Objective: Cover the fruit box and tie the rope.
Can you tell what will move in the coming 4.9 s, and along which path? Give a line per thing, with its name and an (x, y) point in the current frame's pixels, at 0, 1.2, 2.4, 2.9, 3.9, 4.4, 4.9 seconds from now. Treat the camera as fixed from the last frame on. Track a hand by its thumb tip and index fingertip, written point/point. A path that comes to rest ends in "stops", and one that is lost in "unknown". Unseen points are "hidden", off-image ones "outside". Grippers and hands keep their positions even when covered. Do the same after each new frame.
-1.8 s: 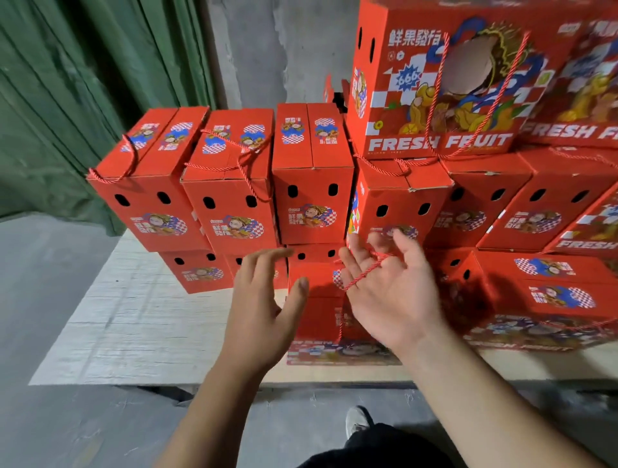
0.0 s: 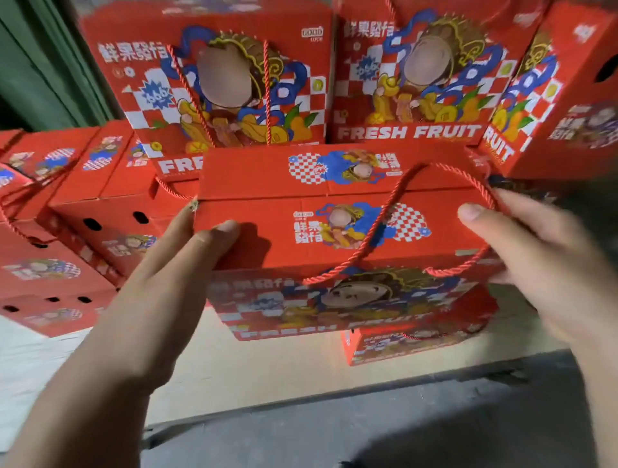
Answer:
red fruit gift box with rope handles: (343, 236) (507, 250) stops
red fruit gift box with yellow netted fruit: hidden hidden (341, 143) (341, 143) (341, 143) (368, 123) (444, 119)
left hand: (232, 224)/(238, 201) outside outside (548, 111)/(547, 101) (409, 206)/(382, 212) (406, 191)/(391, 203) (443, 140)/(440, 134)
right hand: (478, 200)/(455, 182) outside outside (543, 134)/(522, 114) (339, 158)/(317, 148) (364, 138)/(364, 136) (429, 125)/(430, 141)

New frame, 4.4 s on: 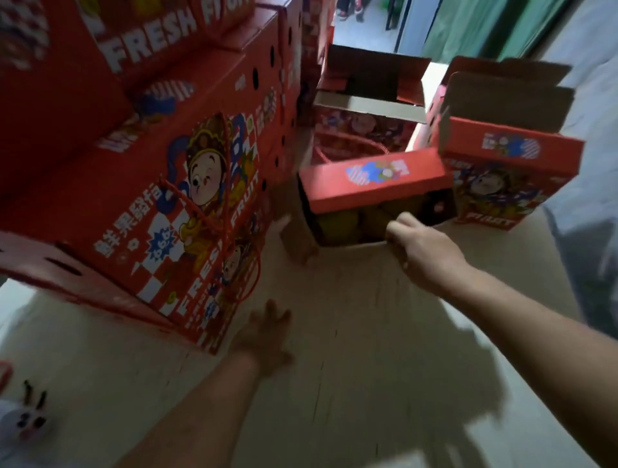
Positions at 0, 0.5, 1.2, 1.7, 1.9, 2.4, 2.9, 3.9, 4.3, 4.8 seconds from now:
red fruit gift box with yellow netted fruit: (375, 203) (381, 466) hidden hidden outside outside outside outside (153, 6) (162, 34)
left hand: (293, 344)/(280, 303) (326, 438)/(345, 434) unknown
right hand: (393, 250)/(392, 244) (413, 441)/(367, 432) unknown

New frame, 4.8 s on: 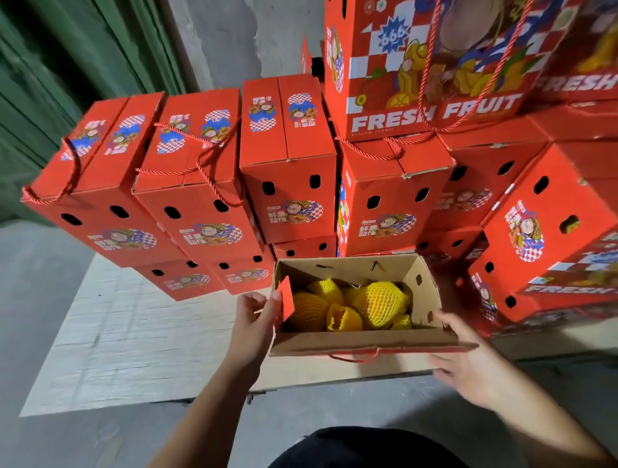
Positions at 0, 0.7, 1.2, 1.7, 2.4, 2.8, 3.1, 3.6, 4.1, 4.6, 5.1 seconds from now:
red fruit gift box with yellow netted fruit: (355, 311) (357, 311) (350, 320) (356, 324) (353, 322) (355, 321) (353, 322) (349, 306) (349, 305) (354, 307) (358, 318)
left hand: (273, 290)/(269, 301) (278, 289)/(261, 268) (301, 306)/(297, 271) (302, 323)/(303, 286) (313, 308)/(281, 251) (317, 291)/(306, 256) (313, 289)/(305, 256) (277, 266)/(297, 268) (326, 340)/(295, 292) (310, 285)/(283, 256) (292, 276)/(290, 275)
right hand: (429, 329)/(423, 321) (445, 297)/(421, 296) (412, 302)/(405, 276) (402, 314)/(417, 265) (419, 307)/(430, 288) (414, 330)/(406, 291) (458, 358)/(416, 302) (406, 296)/(437, 261) (379, 335)/(399, 291) (410, 249)/(411, 261) (411, 260)/(409, 265)

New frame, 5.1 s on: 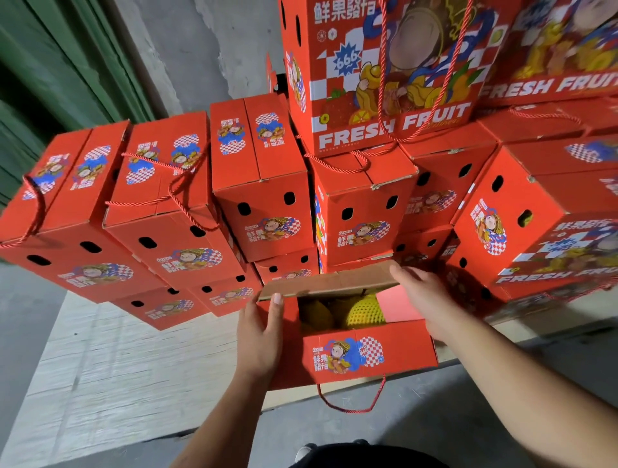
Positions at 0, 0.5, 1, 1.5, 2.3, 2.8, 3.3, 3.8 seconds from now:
red fruit gift box with yellow netted fruit: (346, 328) (343, 325) (339, 315) (338, 311) (338, 322) (339, 322) (313, 338) (311, 349)
left hand: (277, 294)/(275, 293) (255, 287)/(278, 306) (306, 307)/(303, 269) (286, 304)/(272, 273) (243, 305)/(271, 305) (333, 285)/(324, 285) (324, 283)/(324, 283) (374, 266)/(353, 273)
right hand: (391, 265)/(390, 270) (417, 251)/(389, 287) (370, 298)/(362, 263) (379, 302)/(393, 263) (427, 274)/(414, 278) (355, 331)/(348, 343) (364, 272)/(337, 271) (367, 217)/(346, 237)

